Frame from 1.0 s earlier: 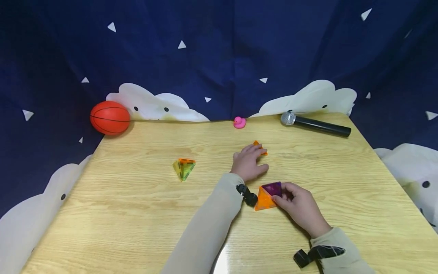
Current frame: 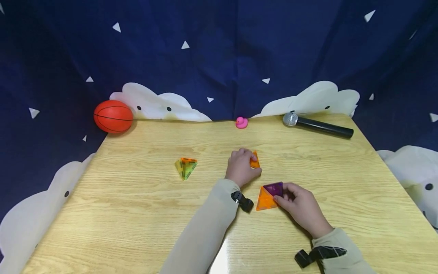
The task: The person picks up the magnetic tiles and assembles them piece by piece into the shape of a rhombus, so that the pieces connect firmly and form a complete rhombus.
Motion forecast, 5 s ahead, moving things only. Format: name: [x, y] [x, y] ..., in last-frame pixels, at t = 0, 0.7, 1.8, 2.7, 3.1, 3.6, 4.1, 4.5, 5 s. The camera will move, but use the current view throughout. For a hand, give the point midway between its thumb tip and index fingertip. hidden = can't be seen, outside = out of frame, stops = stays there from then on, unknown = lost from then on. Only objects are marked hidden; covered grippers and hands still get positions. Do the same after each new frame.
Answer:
orange triangular magnetic tile: [255, 161] [252, 170] [263, 193] [267, 196] [267, 202] [268, 207] [269, 200] [269, 199] [262, 193]
left hand: [260, 166] [259, 171] [265, 193] [265, 189] [272, 199] [275, 211] [271, 197] [268, 191] [269, 191]

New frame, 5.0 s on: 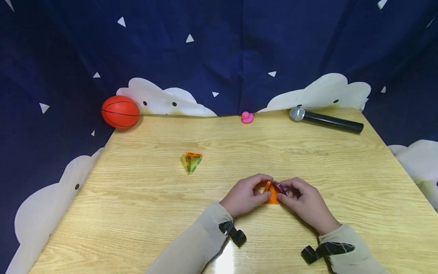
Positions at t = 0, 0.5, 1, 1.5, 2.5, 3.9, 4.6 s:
orange triangular magnetic tile: [267, 189] [269, 189] [267, 187] [269, 186] [271, 186] [281, 185] [281, 186]
yellow-green-orange magnetic tile pyramid: [192, 162] [192, 162] [192, 162] [192, 162] [192, 162] [193, 162] [208, 167]
left hand: [274, 187] [275, 189] [265, 190] [264, 190] [219, 149] [189, 149] [206, 156]

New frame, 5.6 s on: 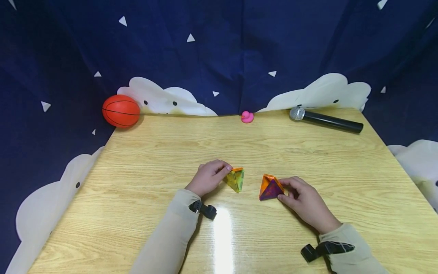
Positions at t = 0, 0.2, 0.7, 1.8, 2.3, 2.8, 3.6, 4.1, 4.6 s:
orange triangular magnetic tile: [278, 183] [278, 183] [267, 181] [266, 181] [267, 180] [267, 179] [267, 178] [268, 176] [264, 174]
yellow-green-orange magnetic tile pyramid: [235, 179] [236, 180] [240, 182] [243, 186] [244, 186] [246, 185] stops
left hand: [233, 169] [234, 170] [238, 172] [245, 185] [244, 184] [245, 184] [247, 182] stops
right hand: [279, 189] [279, 190] [281, 188] [278, 193] [278, 192] [279, 190] [279, 187] [272, 186] [262, 183]

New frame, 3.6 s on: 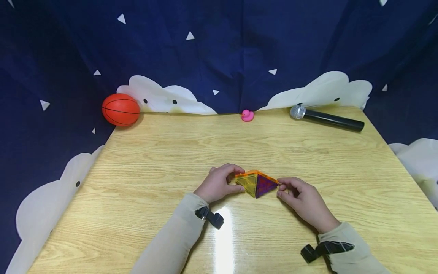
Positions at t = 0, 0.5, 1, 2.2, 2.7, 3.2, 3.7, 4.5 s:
orange triangular magnetic tile: [268, 177] [268, 175] [264, 173] [262, 170] [261, 170] [259, 164] stops
purple and orange magnetic tile pair: [265, 185] [266, 184] [265, 182] [262, 180] [260, 180] [258, 173] stops
yellow-green-orange magnetic tile pyramid: [248, 182] [249, 182] [247, 181] [247, 180] [245, 178] [243, 170] stops
left hand: [247, 181] [249, 181] [250, 180] [250, 177] [255, 174] [252, 165] stops
right hand: [279, 186] [272, 185] [262, 182] [268, 176] stops

